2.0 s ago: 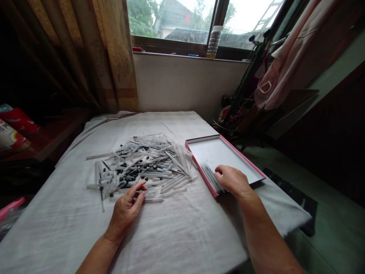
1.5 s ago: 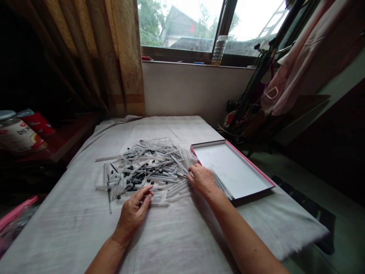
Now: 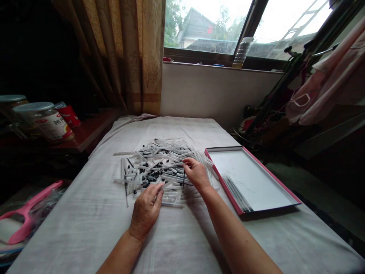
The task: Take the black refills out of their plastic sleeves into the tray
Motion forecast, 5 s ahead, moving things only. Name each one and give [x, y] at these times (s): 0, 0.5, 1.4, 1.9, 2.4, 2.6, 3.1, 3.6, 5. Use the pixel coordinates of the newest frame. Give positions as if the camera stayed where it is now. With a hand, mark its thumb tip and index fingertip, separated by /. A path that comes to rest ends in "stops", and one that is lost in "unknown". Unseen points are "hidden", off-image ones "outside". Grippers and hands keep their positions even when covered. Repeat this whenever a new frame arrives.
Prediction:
translucent pen barrel: [161, 189] [163, 190] [163, 187] [164, 188] [163, 189] [165, 190] [168, 191] [169, 190] [173, 193]
black pen refill: [184, 174] [191, 173] [177, 184] [173, 183] hidden hidden hidden hidden hidden
small black pen end plug: hidden hidden hidden hidden [180, 178] [186, 182] [184, 184] [184, 185] [186, 191]
left hand: [161, 191]/[165, 184] [163, 192]/[168, 184] [164, 191]/[165, 185] [164, 192]/[167, 185] [163, 192]/[167, 185] [165, 193]/[169, 186] [167, 196]/[172, 188] [167, 196]/[172, 187] [168, 198]/[174, 191]
right hand: [183, 164]/[181, 161] [202, 164]/[207, 156] [184, 184]/[185, 188] [182, 181]/[182, 183] [183, 179]/[181, 178] [186, 183]/[183, 180] [185, 186]/[182, 184] [186, 187]/[181, 186] [185, 185]/[188, 200]

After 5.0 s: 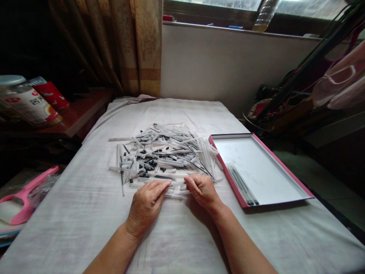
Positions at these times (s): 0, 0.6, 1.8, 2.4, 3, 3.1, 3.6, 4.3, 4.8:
translucent pen barrel: [171, 183] [171, 183] [171, 183] [171, 183] [171, 184] [171, 183] [173, 177] [225, 165] [252, 173]
small black pen end plug: [186, 182] [185, 181] [185, 181] [184, 180] [184, 181] [184, 181] [190, 174] [239, 147] [247, 156]
left hand: [166, 189]/[172, 182] [165, 189]/[172, 181] [166, 189]/[171, 182] [166, 189]/[172, 182] [166, 189]/[172, 182] [166, 189]/[172, 182] [162, 185]/[164, 178] stops
right hand: [185, 177]/[188, 191] [186, 178]/[189, 189] [186, 182]/[185, 182] [186, 181]/[183, 182] [185, 181]/[184, 183] [186, 180]/[185, 185] [186, 177]/[187, 175] [233, 154]/[228, 145] [248, 161]/[245, 151]

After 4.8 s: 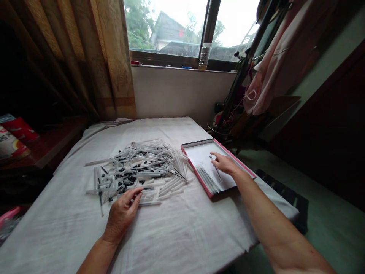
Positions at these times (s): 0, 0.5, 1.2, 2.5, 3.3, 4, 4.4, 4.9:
translucent pen barrel: [217, 170] [213, 164] [191, 164] [178, 169] [167, 181] [164, 180] [165, 180] [204, 161]
small black pen end plug: [211, 157] [207, 151] [203, 156] hidden hidden hidden hidden hidden
clear pen cap: hidden hidden [162, 181] [158, 178] [157, 184] [155, 183] [156, 183] [195, 155]
left hand: [141, 194]/[143, 189] [141, 194]/[143, 189] [161, 181]/[163, 180] [157, 177]/[155, 177] [156, 178]/[158, 185] [153, 178]/[158, 185] [153, 177]/[157, 184] [155, 177]/[154, 173]
right hand: [212, 161]/[209, 154] [207, 156]/[204, 149] [196, 159]/[201, 152] [187, 165]/[189, 160] [174, 179]/[172, 183] [172, 179]/[169, 183] [172, 179]/[168, 183] [208, 166]/[204, 165]

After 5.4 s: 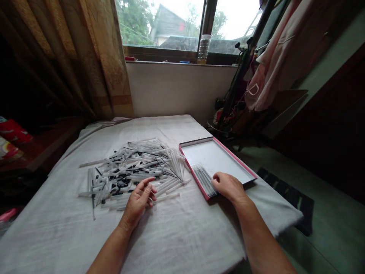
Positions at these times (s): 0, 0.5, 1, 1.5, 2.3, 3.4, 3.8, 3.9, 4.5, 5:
translucent pen barrel: hidden hidden hidden hidden [143, 195] [137, 196] [136, 196] [137, 195] [136, 198] [117, 196]
black pen refill: hidden hidden hidden hidden hidden [168, 181] [156, 193] [155, 192] [144, 193] hidden
left hand: [154, 184]/[154, 179] [157, 186]/[156, 180] [156, 186]/[155, 180] [144, 184]/[145, 180] [142, 202]/[145, 193] [137, 199]/[141, 191] [136, 199]/[140, 191] [136, 199]/[140, 191] [137, 200]/[142, 193] [119, 195]/[122, 188]
right hand: [214, 179]/[213, 180] [211, 178]/[210, 175] [213, 178]/[209, 175] [183, 181]/[181, 182] [154, 192]/[152, 190] [176, 185]/[177, 187] [170, 191]/[167, 193] [169, 191]/[166, 193] [151, 188]/[148, 187] [140, 183]/[143, 185]

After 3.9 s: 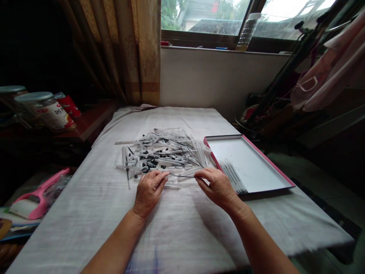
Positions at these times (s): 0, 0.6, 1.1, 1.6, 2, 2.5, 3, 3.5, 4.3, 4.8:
translucent pen barrel: [166, 176] [166, 178] [151, 172] [159, 171] [159, 172] [172, 178] stops
black pen refill: [184, 177] [175, 175] hidden hidden hidden hidden hidden hidden hidden hidden
small black pen end plug: hidden hidden hidden hidden [170, 160] [178, 178] [177, 179] stops
left hand: [166, 178]/[169, 173] [168, 180]/[170, 174] [154, 171]/[155, 167] [158, 173]/[161, 166] [159, 174]/[161, 167] [170, 181]/[173, 175] [171, 183]/[174, 177] stops
right hand: [197, 178]/[194, 180] [182, 172]/[179, 171] [167, 166]/[168, 169] [165, 166]/[166, 168] [171, 164]/[167, 163] [179, 179]/[176, 177] [179, 181]/[175, 178] [179, 181]/[175, 180] [180, 181]/[177, 181] [179, 182]/[178, 183]

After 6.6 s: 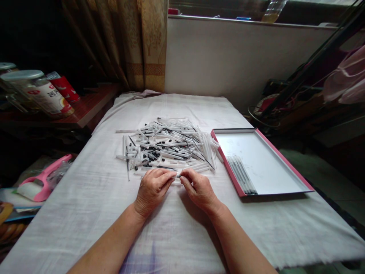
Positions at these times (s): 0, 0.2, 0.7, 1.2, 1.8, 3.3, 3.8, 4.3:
translucent pen barrel: [175, 175] [175, 176] [164, 172] [156, 170] [157, 166] [174, 176] stops
small black pen end plug: [179, 176] [179, 176] [173, 181] [167, 186] hidden hidden hidden hidden
clear pen cap: hidden hidden hidden hidden [185, 158] [182, 174] [180, 176] [179, 175]
left hand: [173, 179]/[177, 174] [173, 179]/[176, 175] [168, 174]/[171, 168] [153, 161]/[156, 162] [163, 166]/[165, 163] [173, 181]/[178, 174] [173, 182]/[175, 179] [173, 180]/[175, 177]
right hand: [182, 178]/[179, 179] [181, 178]/[179, 178] [195, 166]/[194, 168] [181, 177]/[178, 180] [185, 162]/[185, 163] [186, 174]/[182, 172] [183, 177]/[179, 175] [181, 175]/[179, 174]

